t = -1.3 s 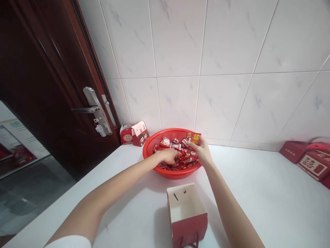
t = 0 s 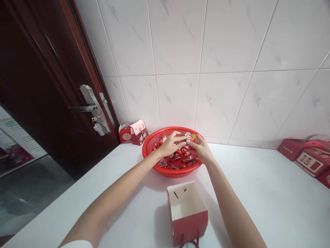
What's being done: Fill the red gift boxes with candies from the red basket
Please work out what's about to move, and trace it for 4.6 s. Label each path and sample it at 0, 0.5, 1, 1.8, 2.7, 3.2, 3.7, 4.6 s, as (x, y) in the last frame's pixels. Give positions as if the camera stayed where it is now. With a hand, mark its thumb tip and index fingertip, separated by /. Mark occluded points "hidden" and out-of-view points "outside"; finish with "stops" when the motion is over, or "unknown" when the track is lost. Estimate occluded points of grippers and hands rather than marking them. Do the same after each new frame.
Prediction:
left hand: (185, 143)/(189, 137) (184, 140)/(182, 131) (185, 139)/(183, 137) (186, 141)/(180, 142) (168, 168)/(167, 163) unknown

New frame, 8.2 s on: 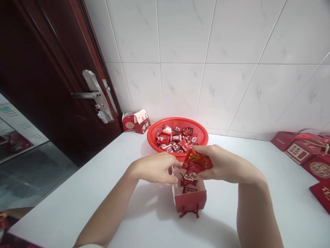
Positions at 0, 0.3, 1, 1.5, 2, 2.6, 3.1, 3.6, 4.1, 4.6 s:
red gift box with cord handles: (189, 192) (189, 190) (189, 192) (186, 191) (187, 192) (186, 178) (190, 180) (192, 180) (192, 183) (190, 184)
bunch of candies with red and yellow packet: (196, 164) (196, 163) (185, 185) (181, 186) (179, 187) (180, 172) hidden hidden hidden hidden
left hand: (178, 181)/(181, 182) (173, 187)/(174, 177) (170, 189)/(181, 178) (169, 186)/(180, 172) (171, 182)/(182, 173) (181, 165)/(183, 159) (181, 167)/(183, 171) (194, 176)/(188, 171) (196, 177)/(189, 178) (189, 186)/(188, 185)
right hand: (198, 176)/(199, 167) (196, 171)/(197, 166) (194, 182)/(179, 179) (193, 179)/(177, 178) (183, 187)/(185, 192) (201, 176)/(193, 168) (201, 168)/(204, 167) (200, 171)/(198, 162) (201, 178)/(195, 174) (195, 186)/(197, 184)

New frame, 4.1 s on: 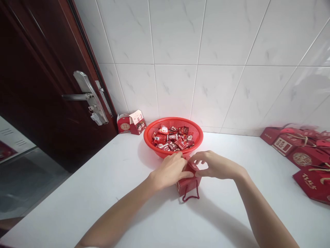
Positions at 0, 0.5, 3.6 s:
left hand: (193, 173)/(186, 174) (186, 181)/(185, 181) (132, 121)/(129, 116)
right hand: (197, 173)/(192, 170) (192, 181)/(194, 179) unknown

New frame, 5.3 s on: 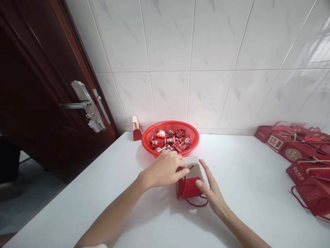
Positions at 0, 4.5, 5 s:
red gift box with round gold emblem: (189, 183) (171, 187) (171, 187)
handful of red and white wrapped candies: (161, 134) (176, 129) (171, 133)
left hand: (189, 169)/(183, 177) (176, 136)/(173, 133) (170, 139)/(174, 134)

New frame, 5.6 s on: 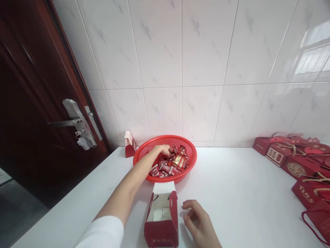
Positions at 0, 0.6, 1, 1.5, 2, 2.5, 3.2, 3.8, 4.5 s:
handful of red and white wrapped candies: (166, 150) (168, 151) (169, 151) (170, 150) (172, 149) (171, 145) (171, 145) (173, 148) (171, 148)
left hand: (168, 159)/(170, 156) (171, 155)/(174, 155) (168, 159)/(171, 156) (172, 162)/(178, 155) (174, 157)/(176, 152) (174, 155)/(177, 148) (174, 151)/(172, 146) (177, 146)/(175, 148) (174, 144)/(171, 148)
right hand: (184, 214)/(182, 211) (185, 213)/(182, 211) (185, 214)/(182, 212) (185, 215)/(182, 213) (190, 194)/(186, 191) (173, 152)/(175, 142) (176, 147)/(178, 145) (175, 149)/(177, 147) (179, 150)/(178, 145)

